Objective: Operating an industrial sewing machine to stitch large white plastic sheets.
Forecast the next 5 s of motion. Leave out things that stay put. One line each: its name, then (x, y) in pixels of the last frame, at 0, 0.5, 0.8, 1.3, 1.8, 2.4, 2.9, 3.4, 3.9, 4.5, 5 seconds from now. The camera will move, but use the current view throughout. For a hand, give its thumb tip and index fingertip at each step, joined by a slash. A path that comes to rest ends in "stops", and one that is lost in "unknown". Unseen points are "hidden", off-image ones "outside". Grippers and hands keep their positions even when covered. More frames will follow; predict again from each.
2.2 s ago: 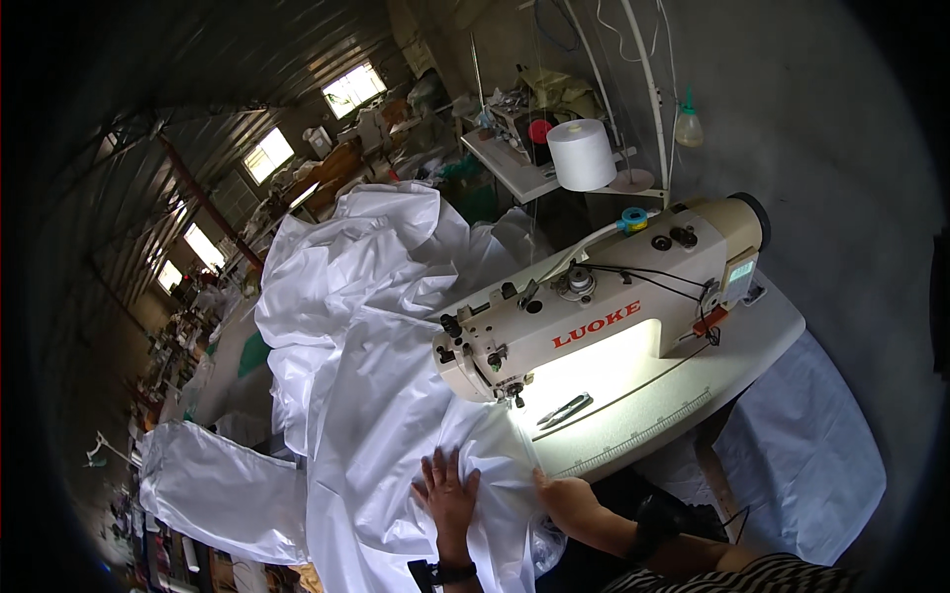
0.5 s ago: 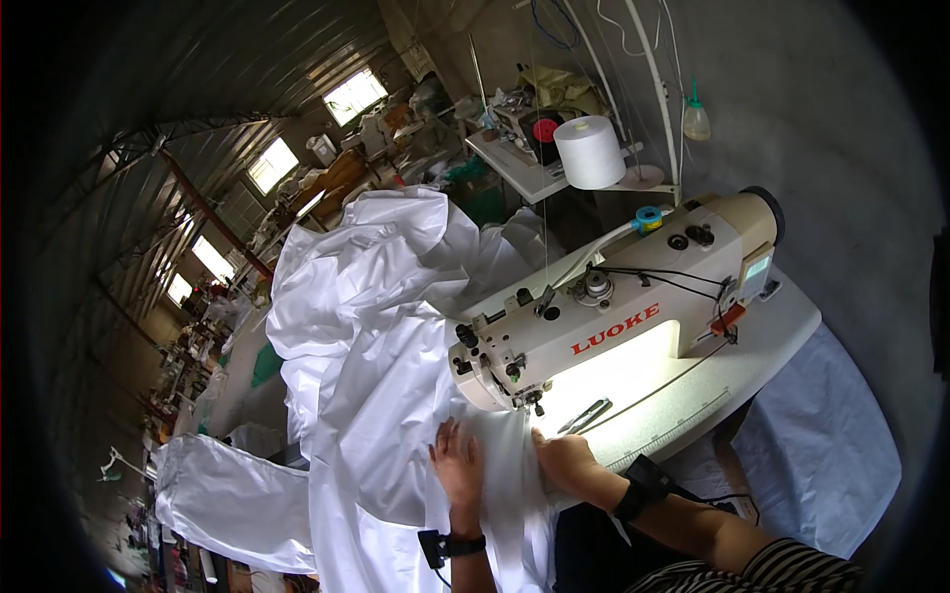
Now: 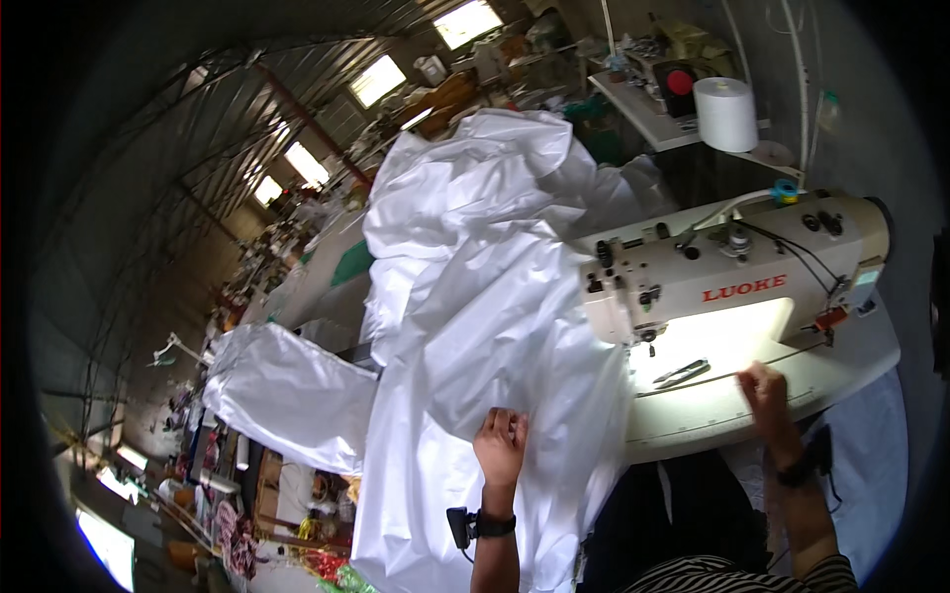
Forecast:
large white plastic sheet: (490, 371) (494, 380) (505, 368) (490, 338) (513, 349) (515, 344) (483, 289) (485, 266) (502, 370) (497, 378) (502, 372)
left hand: (521, 418)/(510, 419) (425, 410)/(429, 424) (426, 408)/(429, 414) (415, 413)/(414, 420) (540, 429)/(526, 406) (583, 431)/(578, 429) (434, 397)/(430, 407) (436, 398)/(428, 405) (452, 412)/(450, 421) (623, 458)/(620, 433) (535, 542)/(515, 533)
right hand: (740, 376)/(746, 381) (855, 345)/(856, 337) (852, 348)/(854, 344) (826, 343)/(828, 350) (730, 415)/(733, 399) (738, 388)/(745, 384) (873, 328)/(873, 338) (874, 335)/(873, 345) (876, 335)/(877, 339) (661, 456)/(662, 443) (595, 505)/(599, 491)

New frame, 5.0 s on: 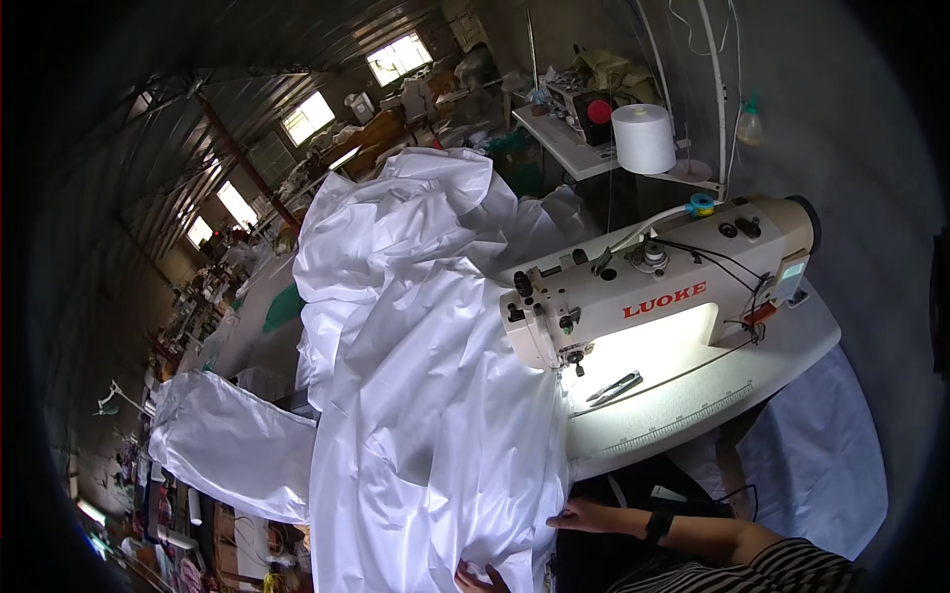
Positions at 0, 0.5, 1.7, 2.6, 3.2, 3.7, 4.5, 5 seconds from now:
large white plastic sheet: (433, 408) (409, 416) (426, 392) (438, 417) (434, 432) (438, 436) (457, 431) (447, 404)
left hand: (497, 568)/(475, 563) (384, 572)/(373, 565) (421, 435)/(406, 407) (500, 503)/(501, 498) (544, 528)/(551, 508) (501, 511)/(504, 490) (494, 460)/(471, 439) (514, 448)/(488, 435)
right hand: (548, 524)/(549, 511) (508, 516)/(496, 504) (531, 548)/(516, 544) (607, 415)/(603, 399) (588, 438)/(609, 436) (628, 534)/(626, 522) (580, 461)/(576, 435) (740, 360)/(747, 359)

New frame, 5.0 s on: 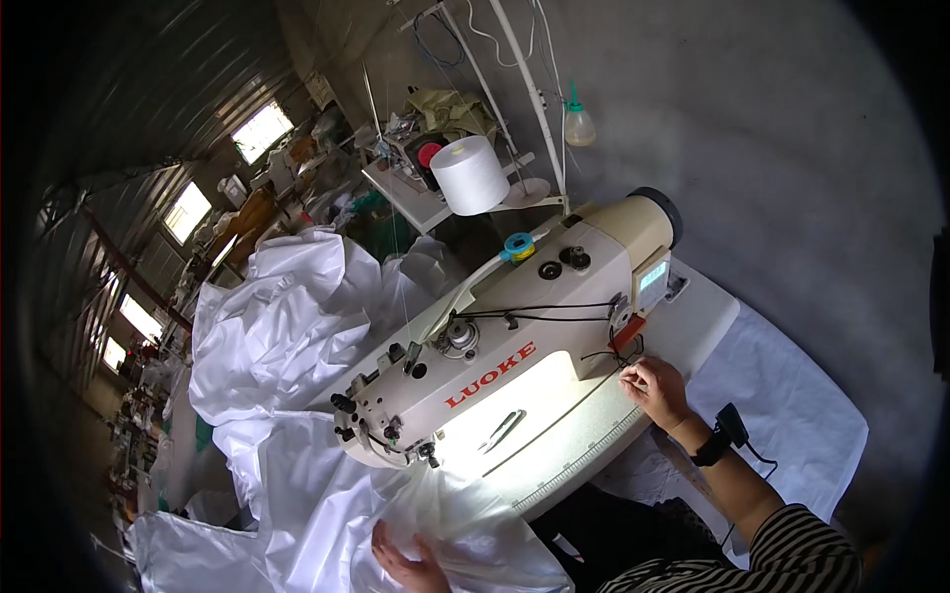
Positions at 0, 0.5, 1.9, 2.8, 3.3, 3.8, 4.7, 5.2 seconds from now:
large white plastic sheet: (341, 511) (341, 505) hidden (345, 556) (349, 490) (384, 521) (357, 556) (355, 554)
left hand: (417, 533)/(389, 528) (358, 558)/(358, 564) unknown
right hand: (622, 381)/(631, 377) (650, 364)/(655, 360) (697, 290)/(700, 295) (527, 497)/(538, 515) (665, 310)/(666, 328) (698, 284)/(698, 287) (451, 590)/(453, 585) (462, 591)/(452, 579)

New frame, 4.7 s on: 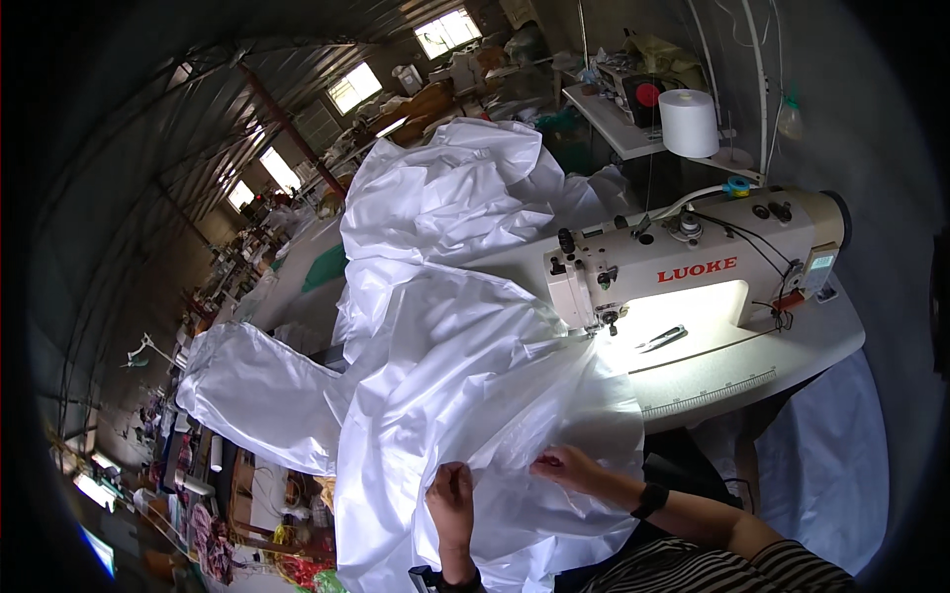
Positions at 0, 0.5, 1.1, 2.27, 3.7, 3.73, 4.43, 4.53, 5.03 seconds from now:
large white plastic sheet: (468, 408) (472, 403) (485, 394) (498, 409) (494, 406) stops
left hand: (464, 473)/(462, 473) (460, 456)/(456, 457) (444, 443)/(444, 449) (570, 520)/(582, 511) (561, 517)/(566, 522) (568, 518)/(573, 522) (568, 504)/(578, 503) (554, 504)/(563, 507) (506, 498)/(512, 506)
right hand: (535, 475)/(536, 474) (547, 479)/(545, 464) (544, 447)/(545, 436) (634, 528)/(637, 520) (643, 508)/(627, 509) (643, 515)/(625, 518) (623, 496)/(617, 508) (637, 495)/(633, 507) (614, 506)/(617, 500)

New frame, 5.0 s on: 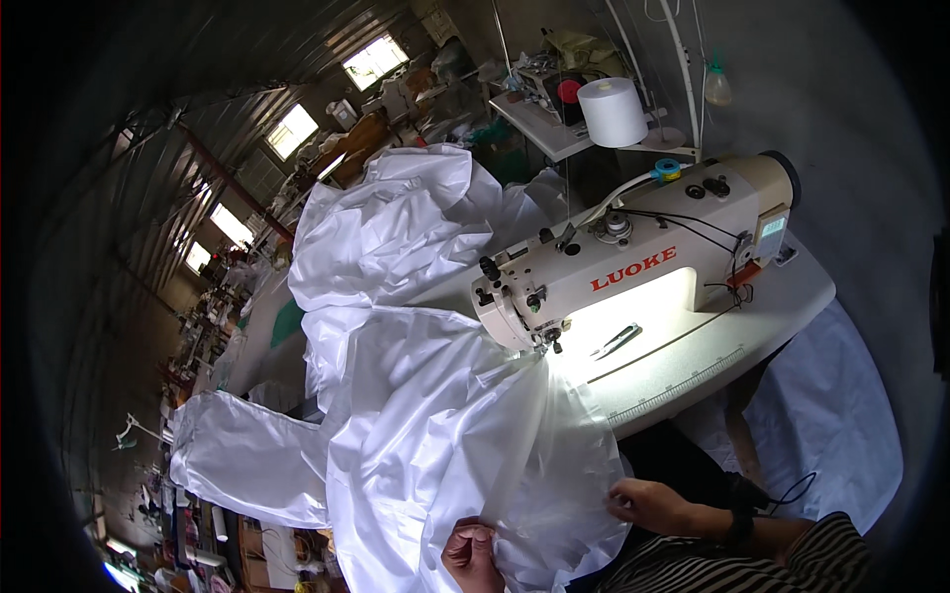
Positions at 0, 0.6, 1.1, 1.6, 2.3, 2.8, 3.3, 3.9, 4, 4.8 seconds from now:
large white plastic sheet: (453, 437) (456, 438) (457, 438) (449, 442) (448, 424) stops
left hand: (486, 529)/(494, 535) (502, 534)/(498, 531) (557, 543)/(553, 543) (517, 543)/(513, 528) (598, 536)/(606, 524) (557, 400)/(551, 381) (562, 400)/(559, 384) (559, 395)/(557, 373) (563, 394)/(559, 372) (561, 389)/(563, 368)
right hand: (604, 516)/(606, 508) (572, 546)/(574, 532) outside/(552, 586) (572, 510)/(564, 491) (591, 459)/(582, 442) (583, 385)/(583, 372) (573, 353)/(580, 352) (586, 382)/(592, 374) (584, 388)/(590, 380) (580, 402)/(578, 379)

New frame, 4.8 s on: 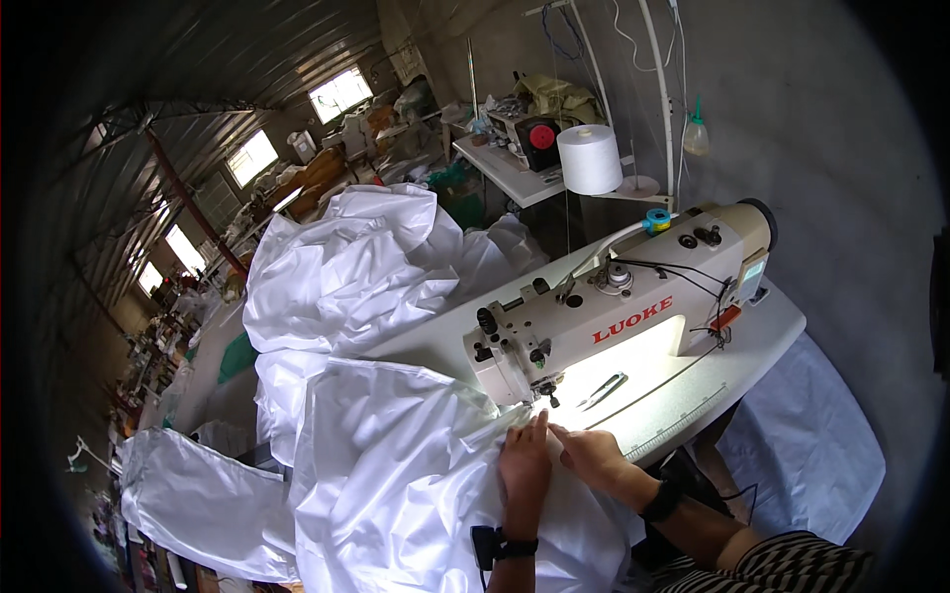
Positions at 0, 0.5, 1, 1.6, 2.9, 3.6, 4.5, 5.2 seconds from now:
large white plastic sheet: (423, 477) (424, 476) (422, 475) (426, 476) (448, 515) (461, 534) (441, 522) (449, 542)
left hand: (542, 442)/(543, 421) (538, 444)/(535, 419) (543, 446)/(540, 422) (541, 453)/(541, 428) outside outside outside outside
right hand: (565, 454)/(560, 431) (556, 435)/(565, 428) (558, 443)/(558, 436) (555, 435)/(547, 417) (633, 556)/(637, 543) outside outside outside

